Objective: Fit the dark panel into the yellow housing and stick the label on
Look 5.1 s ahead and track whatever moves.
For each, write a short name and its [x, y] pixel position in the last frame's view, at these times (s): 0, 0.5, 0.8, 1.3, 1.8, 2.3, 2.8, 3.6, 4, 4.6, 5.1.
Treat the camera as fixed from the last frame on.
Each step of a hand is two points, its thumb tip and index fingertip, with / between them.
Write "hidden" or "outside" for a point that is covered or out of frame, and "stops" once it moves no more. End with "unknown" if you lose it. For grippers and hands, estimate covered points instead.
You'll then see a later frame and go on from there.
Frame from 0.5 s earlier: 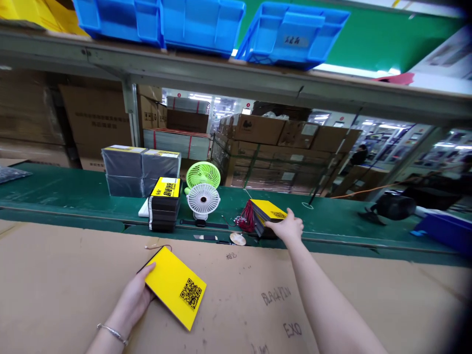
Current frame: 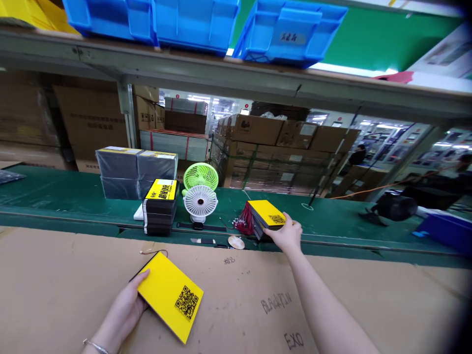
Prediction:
left hand: [153, 271]/[155, 267] [153, 272]/[156, 268] [155, 271]/[155, 267] [154, 272]/[156, 268] [155, 273]/[156, 268] [154, 273]/[156, 268] [155, 272]/[157, 268] [155, 272]/[156, 268] [155, 272]/[157, 268] [155, 272]/[157, 268] [140, 266]/[153, 261]
right hand: [266, 227]/[286, 212] [263, 226]/[285, 213] [253, 221]/[275, 209] [265, 222]/[279, 207] [264, 225]/[283, 212] [261, 225]/[294, 215] [256, 236]/[293, 231] [258, 234]/[298, 235] [261, 226]/[300, 225] [259, 227]/[297, 227] [203, 286]/[212, 255]

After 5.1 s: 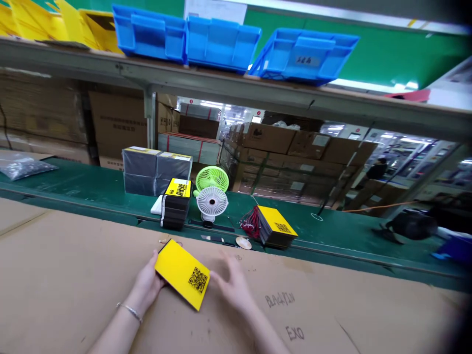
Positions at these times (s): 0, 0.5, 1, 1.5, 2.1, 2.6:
dark panel with yellow QR-code back and wires: [182, 273] [170, 268] [198, 257] [188, 273] [189, 274] [191, 275]
left hand: [161, 251]/[171, 249] [142, 257]/[157, 254] [185, 277]/[185, 267] [166, 260]/[157, 242] [159, 256]/[162, 252] [160, 258]/[164, 256]
right hand: [216, 274]/[223, 249] [194, 285]/[182, 272] [207, 267]/[206, 260] [202, 274]/[196, 269] [207, 272]/[204, 265] [206, 272]/[206, 265]

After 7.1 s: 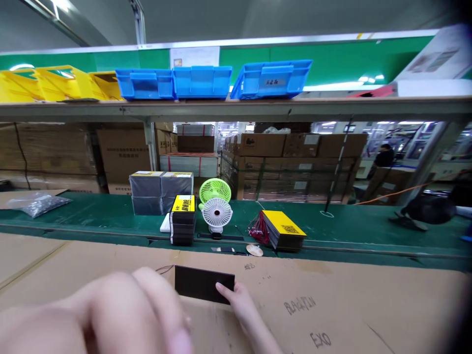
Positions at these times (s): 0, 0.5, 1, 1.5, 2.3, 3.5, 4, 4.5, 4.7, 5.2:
dark panel with yellow QR-code back and wires: [204, 284] [204, 285] [204, 286] [212, 280] [211, 279] [210, 276] stops
right hand: [218, 282]/[215, 277] [219, 282]/[215, 277] [218, 285]/[214, 277] [223, 279]/[219, 272] [224, 278]/[223, 272] [224, 274]/[224, 268] [224, 274]/[224, 268] [224, 274]/[223, 268] [224, 274]/[222, 269] [232, 239]/[236, 231]

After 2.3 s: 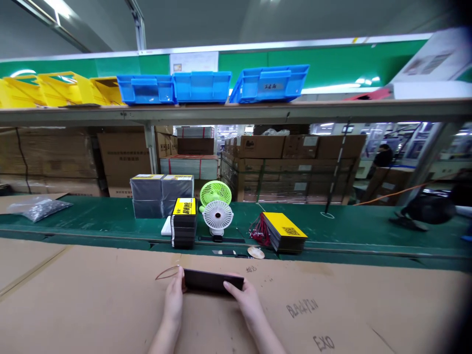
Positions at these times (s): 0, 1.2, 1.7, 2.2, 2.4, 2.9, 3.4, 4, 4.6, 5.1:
left hand: [181, 269]/[187, 270] [182, 267]/[188, 268] [182, 267]/[188, 269] [182, 266]/[188, 269] [182, 268]/[187, 268] [190, 270]/[190, 270] stops
right hand: [227, 281]/[226, 275] [226, 278]/[226, 271] [226, 278]/[226, 271] [227, 278]/[226, 271] [226, 278]/[225, 272] [234, 242]/[238, 234] [225, 218]/[230, 203] [226, 219]/[231, 206] [226, 219]/[235, 205] [232, 233]/[239, 223]

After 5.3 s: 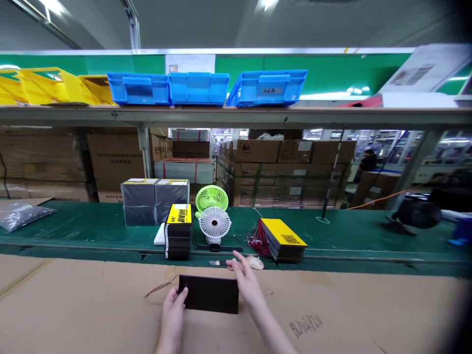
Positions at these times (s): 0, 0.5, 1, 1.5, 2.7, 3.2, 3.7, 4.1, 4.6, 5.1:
dark panel with yellow QR-code back and wires: [209, 294] [209, 302] [214, 307] [212, 303] stops
right hand: [234, 259]/[234, 250] [224, 303]/[223, 292] [234, 295]/[229, 287] [233, 293]/[226, 284] [230, 293]/[224, 287] stops

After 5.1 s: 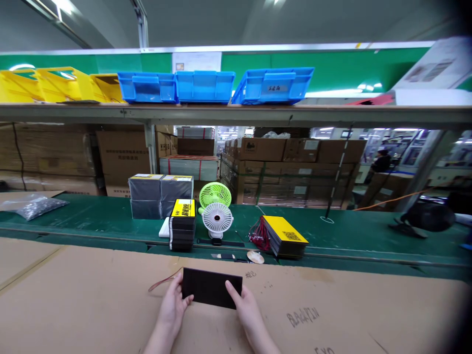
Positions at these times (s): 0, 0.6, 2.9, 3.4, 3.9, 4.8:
dark panel with yellow QR-code back and wires: [212, 288] [212, 288] [231, 316] [264, 292] [279, 257] [213, 269]
yellow plastic housing with circuit board: hidden hidden hidden [156, 328] [224, 352] outside
right hand: [229, 281]/[224, 277] [229, 280]/[224, 278] [248, 324]/[240, 318] [296, 327]/[283, 304] [301, 280]/[302, 266] [236, 268]/[231, 262]

